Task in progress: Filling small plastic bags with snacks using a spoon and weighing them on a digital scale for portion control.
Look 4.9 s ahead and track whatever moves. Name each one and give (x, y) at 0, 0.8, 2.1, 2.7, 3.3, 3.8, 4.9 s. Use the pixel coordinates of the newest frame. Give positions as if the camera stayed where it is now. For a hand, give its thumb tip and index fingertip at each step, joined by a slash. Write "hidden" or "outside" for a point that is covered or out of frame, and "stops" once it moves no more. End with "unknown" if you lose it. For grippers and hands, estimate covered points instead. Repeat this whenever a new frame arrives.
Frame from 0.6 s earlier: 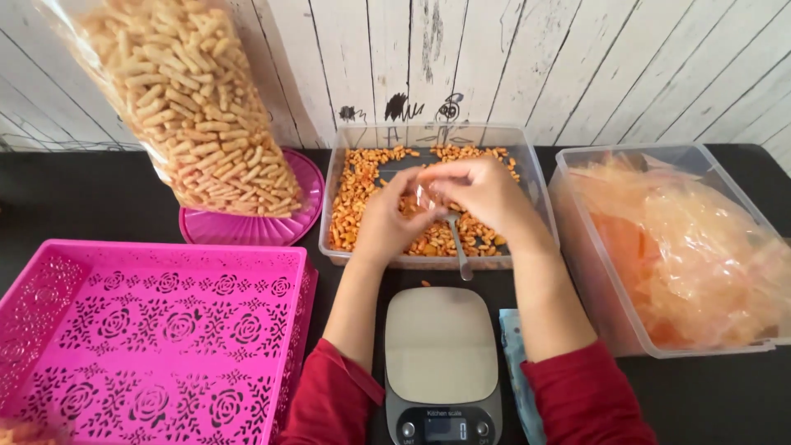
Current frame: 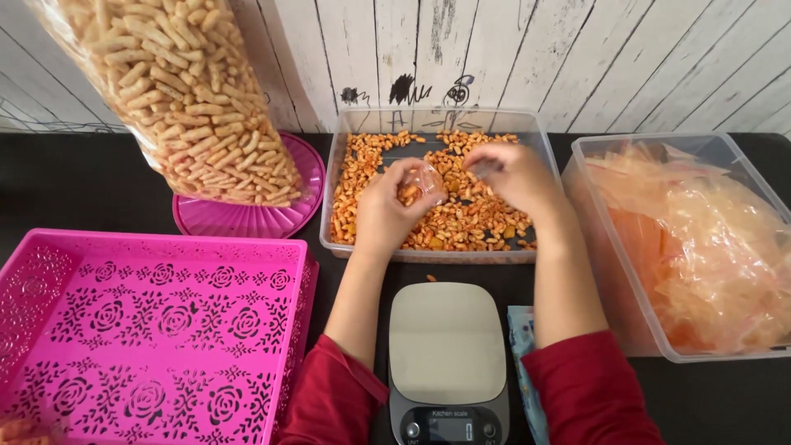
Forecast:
small clear plastic snack bag: (418, 187) (416, 195) (403, 182) (406, 194) (461, 334) (458, 360) (458, 369)
metal spoon: (467, 201) (466, 146) (497, 142) (471, 247) (478, 243) stops
left hand: (446, 201)/(424, 165) (449, 201)/(425, 164) (414, 180)/(411, 155) (408, 168)/(408, 164) (472, 285)/(470, 279) (398, 292)/(398, 293) (467, 339)/(447, 326)
right hand: (476, 173)/(464, 168) (458, 143)/(447, 156) (492, 140)/(488, 139) (456, 267)/(458, 229) (468, 297)/(467, 288) (474, 325)/(480, 298) (514, 298)/(511, 289)

